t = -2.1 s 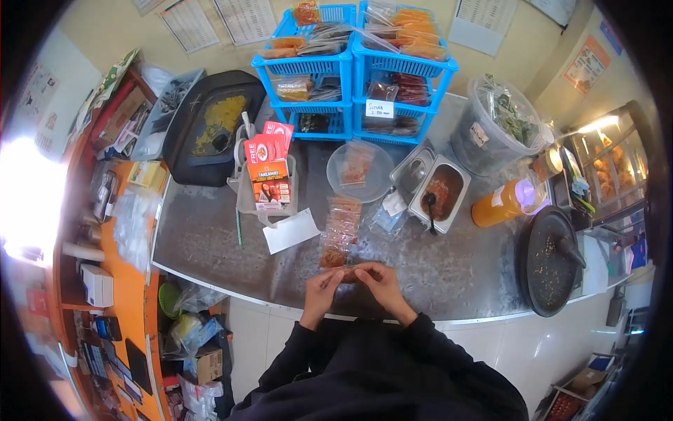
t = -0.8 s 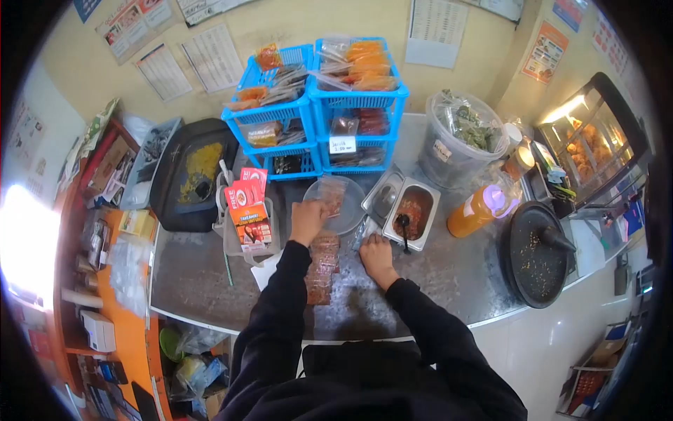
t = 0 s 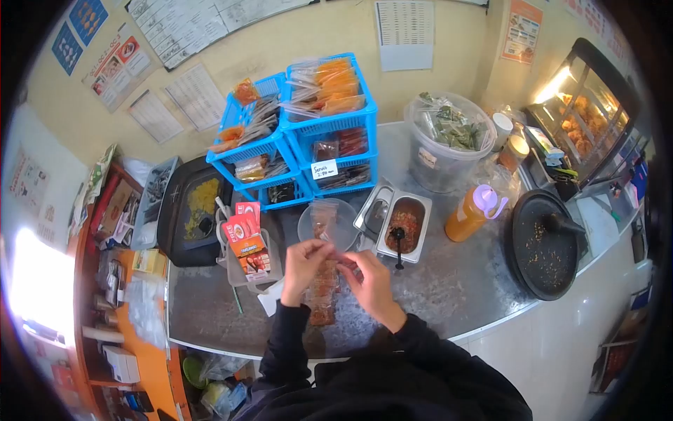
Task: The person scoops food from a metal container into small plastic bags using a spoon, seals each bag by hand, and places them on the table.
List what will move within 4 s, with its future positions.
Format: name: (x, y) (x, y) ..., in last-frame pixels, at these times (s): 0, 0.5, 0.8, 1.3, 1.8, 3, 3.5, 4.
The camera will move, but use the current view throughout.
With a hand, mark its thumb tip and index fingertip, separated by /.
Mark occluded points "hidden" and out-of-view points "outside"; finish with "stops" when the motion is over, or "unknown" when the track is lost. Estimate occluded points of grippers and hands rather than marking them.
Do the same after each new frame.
small clear plastic bag: (339, 259) (348, 293) (354, 293) (363, 287) (355, 282) (355, 269) (365, 265) (368, 265)
black long-handled spoon: (399, 246) (399, 246) (399, 246) (399, 246) (399, 246) (419, 226) stops
left hand: (330, 245)/(331, 248) (357, 297)/(355, 298) (362, 299)/(359, 299) (362, 290)/(356, 294) (366, 291)/(346, 267) (367, 276)/(351, 262) (375, 271)/(363, 254) (378, 273)/(366, 254)
right hand: (341, 268)/(345, 258) (361, 303)/(359, 294) (365, 303)/(363, 292) (365, 289)/(368, 284) (371, 278)/(370, 271) (419, 231)/(417, 221) (416, 237)/(409, 228) (416, 229)/(413, 224)

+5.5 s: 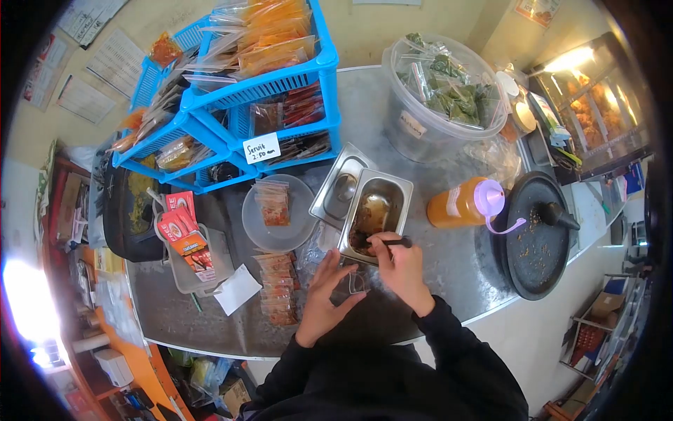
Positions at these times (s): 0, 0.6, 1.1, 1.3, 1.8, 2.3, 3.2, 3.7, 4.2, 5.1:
small clear plastic bag: (356, 281) (349, 281) (327, 263) (341, 251) (360, 234) (369, 219) (367, 214) (356, 222) stops
black long-handled spoon: (385, 242) (402, 236) (420, 239) (434, 241) (438, 246) (429, 267) (437, 271) (424, 275) (425, 277) (447, 244)
left hand: (361, 296)/(355, 266) (356, 294)/(346, 265) (342, 273)/(323, 246) (355, 261)/(340, 234) (379, 247)/(362, 212) (381, 232)/(359, 201) (395, 225)/(371, 181) (385, 221)/(356, 187) (383, 225)/(356, 190) (377, 228)/(349, 198)
right hand: (376, 243)/(373, 242) (399, 231)/(393, 234) (446, 233)/(428, 234) (466, 238)/(446, 237) (463, 247)/(444, 244) (426, 267)/(426, 266) (445, 277)/(444, 279) (431, 278)/(427, 284) (433, 278)/(429, 284) (471, 257)/(458, 246)

